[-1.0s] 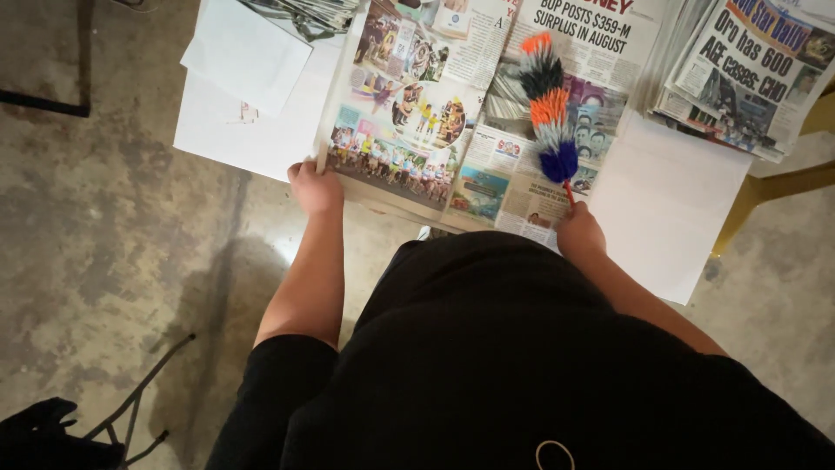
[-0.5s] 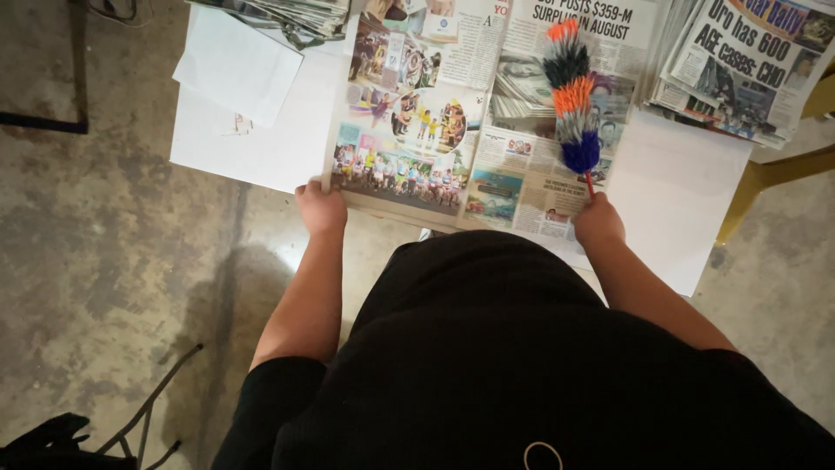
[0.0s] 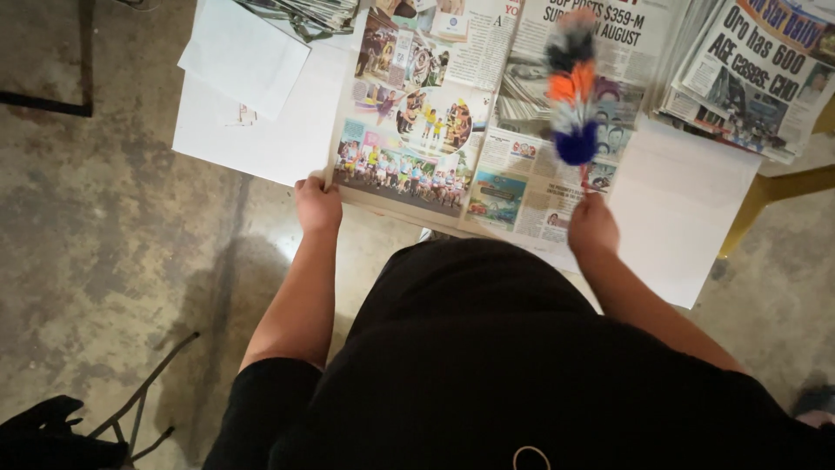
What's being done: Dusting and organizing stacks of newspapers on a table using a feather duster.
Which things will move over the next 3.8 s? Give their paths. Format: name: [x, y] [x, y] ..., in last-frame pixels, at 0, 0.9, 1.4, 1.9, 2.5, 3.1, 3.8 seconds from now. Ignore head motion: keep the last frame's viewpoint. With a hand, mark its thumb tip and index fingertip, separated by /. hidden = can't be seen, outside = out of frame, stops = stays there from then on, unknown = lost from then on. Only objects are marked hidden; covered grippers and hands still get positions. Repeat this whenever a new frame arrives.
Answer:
multicolored feather duster: [573, 97] [402, 152] [583, 41] [643, 61] [687, 229] [639, 231] [635, 226]
open newspaper with Money page: [488, 115] [499, 117] [501, 122] [494, 111] [505, 94] stops
left hand: [332, 186]/[325, 184] [333, 191]/[324, 189] [335, 190]/[322, 186] [331, 185]/[318, 181] [335, 170]/[318, 159] [517, 244]/[535, 224] [520, 230]/[513, 227]
right hand: [576, 201]/[578, 206] [523, 159]/[522, 159] [599, 154]/[599, 157] [625, 174]/[622, 179] [667, 317]/[663, 318] [634, 321]/[632, 321] [644, 317]/[642, 316]

